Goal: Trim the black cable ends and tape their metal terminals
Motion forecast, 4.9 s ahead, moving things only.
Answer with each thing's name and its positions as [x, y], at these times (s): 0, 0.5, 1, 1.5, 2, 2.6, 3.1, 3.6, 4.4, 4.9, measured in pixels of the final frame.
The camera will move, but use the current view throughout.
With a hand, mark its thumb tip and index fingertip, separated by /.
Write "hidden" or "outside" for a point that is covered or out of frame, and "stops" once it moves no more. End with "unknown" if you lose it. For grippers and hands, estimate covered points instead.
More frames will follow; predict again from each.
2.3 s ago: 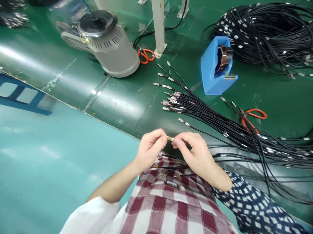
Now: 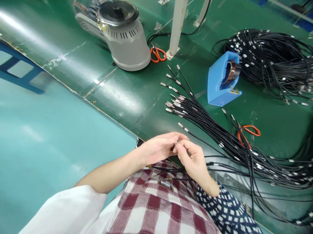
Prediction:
black cable with metal terminal: [210, 156] [213, 155] [215, 155] [215, 157] [215, 156] [208, 153] [237, 163] [237, 163] hidden hidden
black cable with metal terminal and white label: [210, 147] [210, 147] [210, 147] [210, 147] [210, 147] [210, 147] [210, 147] [210, 147] [207, 145] [235, 172]
small bunch of black cables: [250, 159] [250, 159] [250, 159] [250, 159] [250, 159] [259, 175] [265, 182] [252, 170] hidden hidden
left hand: [180, 138]/[186, 139] [179, 131]/[182, 136] [181, 143]/[181, 140] [185, 142]/[182, 147] [185, 141]/[181, 146] [163, 154]/[167, 155] outside outside [183, 185]/[179, 180] [203, 141]/[202, 141]
right hand: [176, 143]/[175, 155] [179, 144]/[174, 153] [178, 144]/[173, 146] [181, 148]/[175, 155] [181, 147]/[175, 153] [245, 171]/[251, 165] [258, 184]/[255, 176] [252, 177]/[247, 170] [199, 142]/[200, 140] [206, 152]/[205, 153]

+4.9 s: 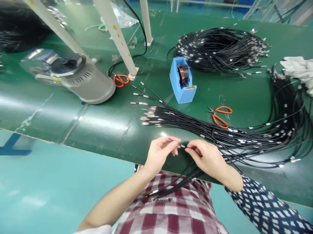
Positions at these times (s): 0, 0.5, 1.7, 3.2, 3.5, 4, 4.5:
orange-handled scissors: [219, 116] [219, 116] [231, 140] [231, 164] [230, 166] [230, 168] [227, 169]
black cable with metal terminal and white label: [215, 157] [188, 149] [187, 151] [196, 154] [194, 156] [194, 157] [193, 158]
left hand: [177, 140]/[179, 140] [178, 143]/[182, 145] [200, 149]/[206, 151] [201, 154]/[207, 158] [200, 155]/[206, 159] [199, 156]/[206, 161] [198, 158]/[205, 162]
right hand: [187, 148]/[188, 149] [191, 150]/[192, 148] [218, 146]/[224, 133] [227, 161]/[237, 165] [226, 161]/[243, 169] [226, 166]/[242, 172] [223, 165]/[237, 172]

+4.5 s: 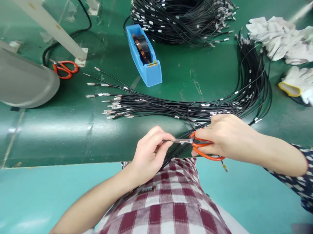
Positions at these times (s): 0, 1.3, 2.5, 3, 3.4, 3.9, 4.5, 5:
orange-handled scissors: [199, 143] [198, 145] [198, 145] [197, 146] [197, 145] [199, 135] [198, 144] [202, 147]
black cable with metal terminal and white label: [163, 142] [163, 142] [163, 144] [163, 145] [163, 143] [162, 143] [162, 145] [164, 148]
left hand: [169, 140]/[175, 142] [168, 141]/[174, 143] [169, 143]/[175, 145] [168, 143]/[175, 145] [169, 142]/[176, 144] [168, 142]/[174, 143] [172, 145]/[175, 146] [175, 148]/[175, 149]
right hand: [195, 140]/[208, 143] [197, 141]/[208, 143] [196, 143]/[209, 144] [198, 139]/[206, 143] [196, 141]/[206, 143] [183, 139]/[199, 142] [180, 145]/[187, 142] [199, 143]/[210, 145]

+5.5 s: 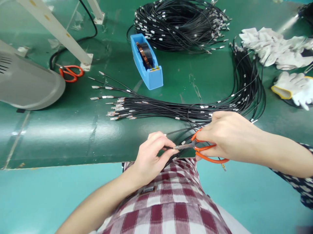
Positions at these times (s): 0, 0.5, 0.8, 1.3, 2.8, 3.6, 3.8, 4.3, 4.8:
orange-handled scissors: [201, 147] [199, 147] [198, 147] [198, 150] [196, 154] stops
black cable with metal terminal and white label: [165, 149] [165, 152] [164, 152] [165, 156] stops
left hand: [175, 146]/[174, 149] [176, 149]/[175, 150] [175, 148]/[174, 150] [176, 153]/[176, 154] [173, 154]/[172, 157] stops
right hand: [201, 140]/[212, 144] [197, 142]/[210, 144] [197, 142]/[208, 144] [196, 146]/[207, 148] [193, 154]/[206, 153] [192, 153]/[204, 151] [197, 149]/[207, 152] stops

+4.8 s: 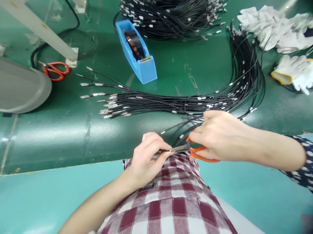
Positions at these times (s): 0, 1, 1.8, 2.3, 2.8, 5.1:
orange-handled scissors: [195, 148] [195, 142] [194, 148] [194, 146] [193, 146] hidden
black cable with metal terminal and white label: [161, 152] [161, 149] [159, 151] [159, 151] [159, 151] [140, 128]
left hand: [171, 147]/[171, 151] [170, 148]/[168, 151] [171, 148]/[168, 150] [171, 147]/[169, 150] [171, 147]/[169, 150] [130, 122]/[142, 119]
right hand: [197, 141]/[206, 144] [189, 142]/[203, 140] [193, 140]/[205, 144] [190, 145]/[204, 143] [193, 140]/[203, 143] [91, 72]/[95, 80]

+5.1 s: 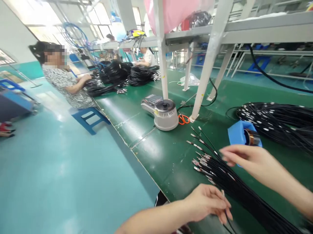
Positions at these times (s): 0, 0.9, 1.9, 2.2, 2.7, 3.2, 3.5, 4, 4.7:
black cable with metal terminal and white label: [228, 218] [223, 200] [237, 233] [238, 233] outside outside outside outside outside
small piece of amber tape: hidden [150, 122] outside outside outside outside outside outside [246, 227]
left hand: [227, 205]/[227, 204] [226, 208]/[229, 211] outside outside outside/[244, 218] outside/[250, 227] outside/[249, 226] outside/[248, 229] [248, 226]/[241, 222]
right hand: [225, 153]/[220, 155] [150, 121]/[154, 127] [272, 230]/outside outside outside outside outside outside [250, 231]/outside

